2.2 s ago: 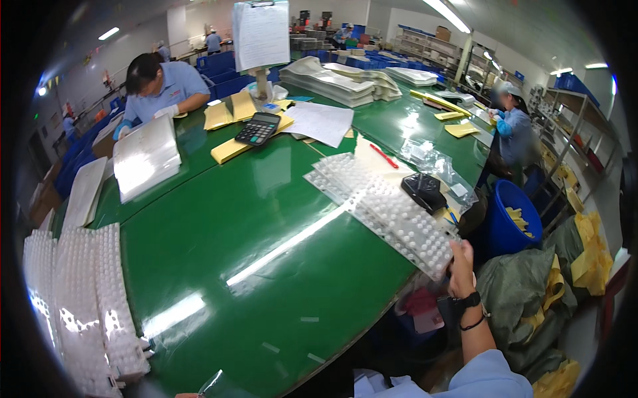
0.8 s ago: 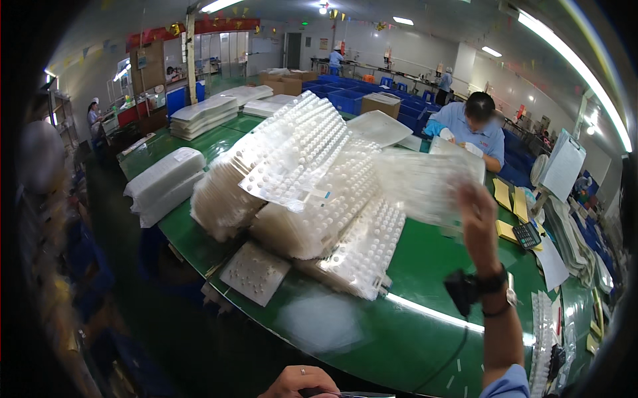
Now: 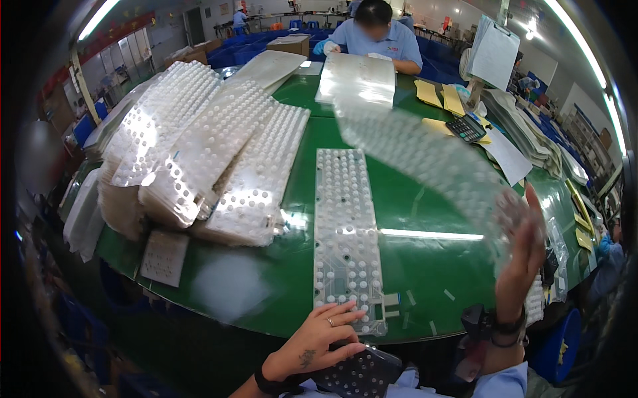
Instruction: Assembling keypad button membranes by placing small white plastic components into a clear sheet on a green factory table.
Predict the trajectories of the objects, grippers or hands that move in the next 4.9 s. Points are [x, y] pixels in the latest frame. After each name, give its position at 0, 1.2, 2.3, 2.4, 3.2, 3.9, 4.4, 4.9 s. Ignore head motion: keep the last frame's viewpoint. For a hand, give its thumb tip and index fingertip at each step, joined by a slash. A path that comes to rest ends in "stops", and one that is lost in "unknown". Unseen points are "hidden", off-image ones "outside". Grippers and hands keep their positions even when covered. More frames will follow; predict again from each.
keypad membrane with white domes: [434, 164] [401, 247] [401, 243] [400, 243] [400, 245] [401, 257] [394, 255] [395, 256]
keypad membrane with white domes: [347, 239] [331, 237] stops
clear plastic backing sheet with small parts: [359, 371] [409, 346] [408, 352] [408, 353] [409, 352] [411, 353] [415, 356] [415, 357]
left hand: [358, 349]/[351, 347] [397, 354]/[390, 346] [390, 360]/[381, 351] [390, 360]/[381, 352] [392, 365]/[378, 354] [402, 353]/[384, 350] [399, 364]/[392, 357] [400, 365]/[390, 360]
right hand: [514, 225]/[506, 197] [415, 351]/[419, 339] [431, 305]/[434, 303] [431, 305]/[434, 303] [432, 304]/[434, 301] [421, 361]/[422, 350] [438, 325]/[437, 321] [436, 324]/[433, 320]

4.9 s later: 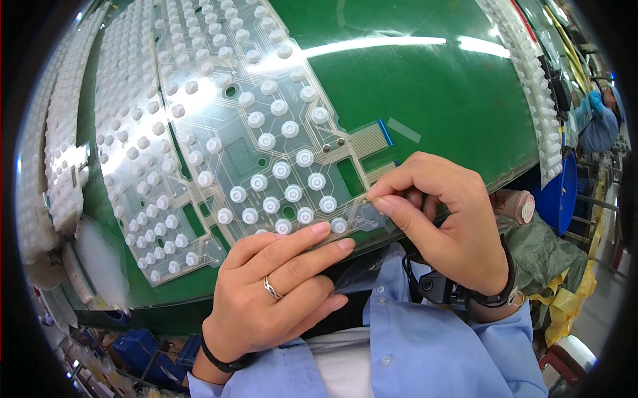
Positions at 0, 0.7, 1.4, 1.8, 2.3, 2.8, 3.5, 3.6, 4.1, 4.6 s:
keypad membrane with white domes: [135, 134] [135, 134] [135, 134] [135, 134] [135, 134] [135, 134] [160, 122] [160, 121] [164, 119] [164, 134]
clear plastic backing sheet with small parts: [364, 274] [366, 272] [364, 271] [364, 266] [296, 310] [253, 323] [308, 301] [305, 296] [305, 295] [300, 297]
left hand: [338, 297]/[314, 293] [334, 294]/[312, 293] [334, 293]/[311, 296] [339, 287]/[314, 284] [297, 311]/[269, 305] [281, 325]/[255, 312] [290, 335]/[252, 321] [287, 328]/[250, 315] [292, 320]/[257, 317] unknown
right hand: [387, 203]/[380, 195] [390, 214]/[380, 202] [410, 204]/[378, 183] [370, 192]/[371, 157] [287, 321]/[275, 312] [274, 339]/[249, 336] [329, 224]/[323, 208] [290, 211]/[282, 204] [269, 176]/[265, 171] [273, 179]/[266, 175]

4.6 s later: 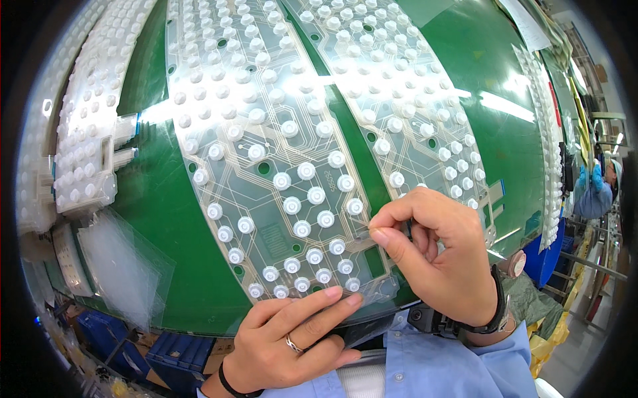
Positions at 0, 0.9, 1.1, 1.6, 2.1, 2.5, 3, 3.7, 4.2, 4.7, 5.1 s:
keypad membrane with white domes: [401, 101] [401, 101] [401, 101] [401, 101] [401, 101] [401, 101] [401, 101] [401, 101] [401, 101] [456, 80] [559, 155]
keypad membrane with white domes: [257, 129] [257, 129] [257, 129] [257, 129] [257, 129] [257, 129] [257, 129] [257, 129] [257, 129] [289, 142] [292, 124]
clear plastic backing sheet with small parts: [367, 331] [362, 333] [350, 346] [366, 367] [382, 345] [384, 338] [385, 336] [381, 340] [379, 332] [380, 337] [367, 340]
right hand: [382, 233]/[379, 228] [379, 305]/[389, 262] [374, 348]/[370, 329] [395, 371]/[391, 371] [391, 277]/[386, 272] [383, 272]/[380, 266] unknown

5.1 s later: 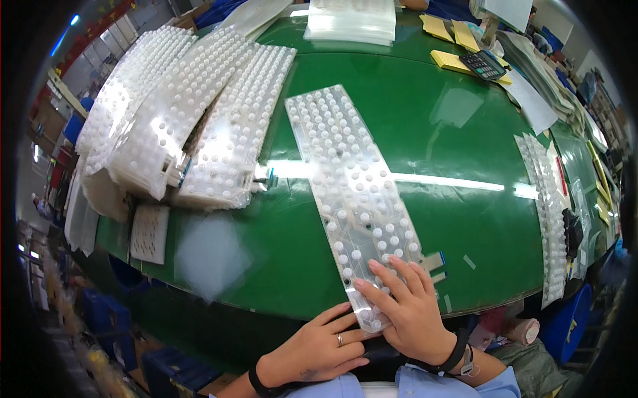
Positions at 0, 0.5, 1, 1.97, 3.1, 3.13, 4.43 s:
keypad membrane with white domes: [356, 199] [452, 202] [475, 212] [554, 208] stops
keypad membrane with white domes: hidden hidden hidden hidden [305, 110] [314, 126] [495, 185]
keypad membrane with white domes: hidden hidden hidden hidden [319, 109] [326, 125] [386, 194]
keypad membrane with white domes: hidden hidden hidden hidden [296, 110] [306, 127] [312, 171]
clear plastic backing sheet with small parts: [381, 348] [367, 345] [363, 337] [350, 327] [329, 352] [332, 355] [399, 332]
left hand: [366, 362]/[353, 354] [329, 347]/[321, 342] [327, 334]/[320, 329] [322, 326]/[313, 321] [302, 344]/[304, 342] [305, 344]/[306, 341] [367, 333]/[357, 324]
right hand: [383, 309]/[361, 282] [431, 321]/[448, 283] [493, 299]/[479, 298] [579, 277]/[593, 276] [355, 182]/[322, 163] [360, 209]/[328, 189] [503, 281]/[511, 255]

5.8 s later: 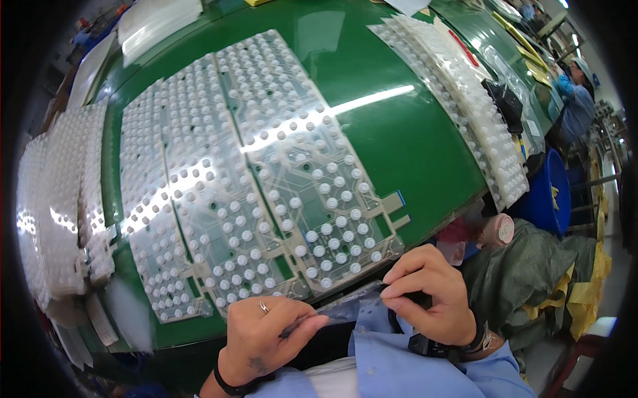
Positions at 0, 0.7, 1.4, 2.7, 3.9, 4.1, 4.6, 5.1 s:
clear plastic backing sheet with small parts: [347, 304] [357, 314] [361, 314] [385, 300] hidden hidden [381, 300] [382, 301]
left hand: [322, 322]/[308, 316] [329, 329]/[313, 320] [330, 330]/[313, 322] [350, 316]/[334, 312] unknown
right hand: [391, 296]/[390, 286] [386, 210]/[386, 206] [387, 211]/[387, 207] [427, 286]/[427, 276] [391, 237]/[383, 233] [391, 236]/[383, 232] [392, 238]/[381, 231] [397, 242]/[381, 231]

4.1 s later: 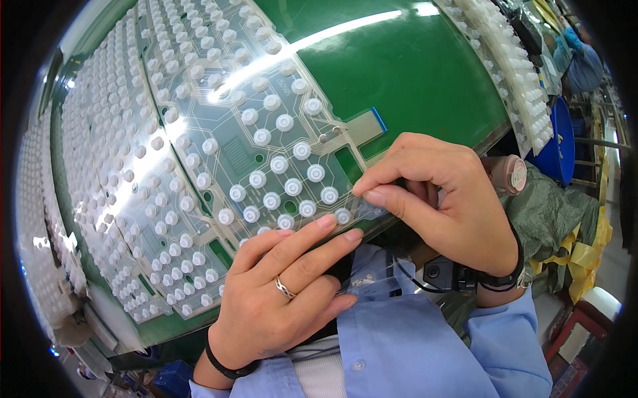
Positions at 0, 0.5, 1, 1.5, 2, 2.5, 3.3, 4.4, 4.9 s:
keypad membrane with white domes: [135, 169] [135, 169] [135, 169] [135, 169] [135, 169] [135, 169] [135, 169] [135, 169] [162, 155]
clear plastic backing sheet with small parts: hidden [371, 276] [371, 278] [372, 281] [292, 323] [216, 338] [210, 335] [265, 340] [275, 312]
right hand: [380, 192]/[368, 187] [381, 195]/[365, 185] [390, 198]/[364, 186] [418, 302]/[408, 294] [389, 323]/[372, 316] [379, 320]/[354, 314] [370, 325]/[349, 313] [275, 346]/[260, 338] [313, 211]/[305, 202]

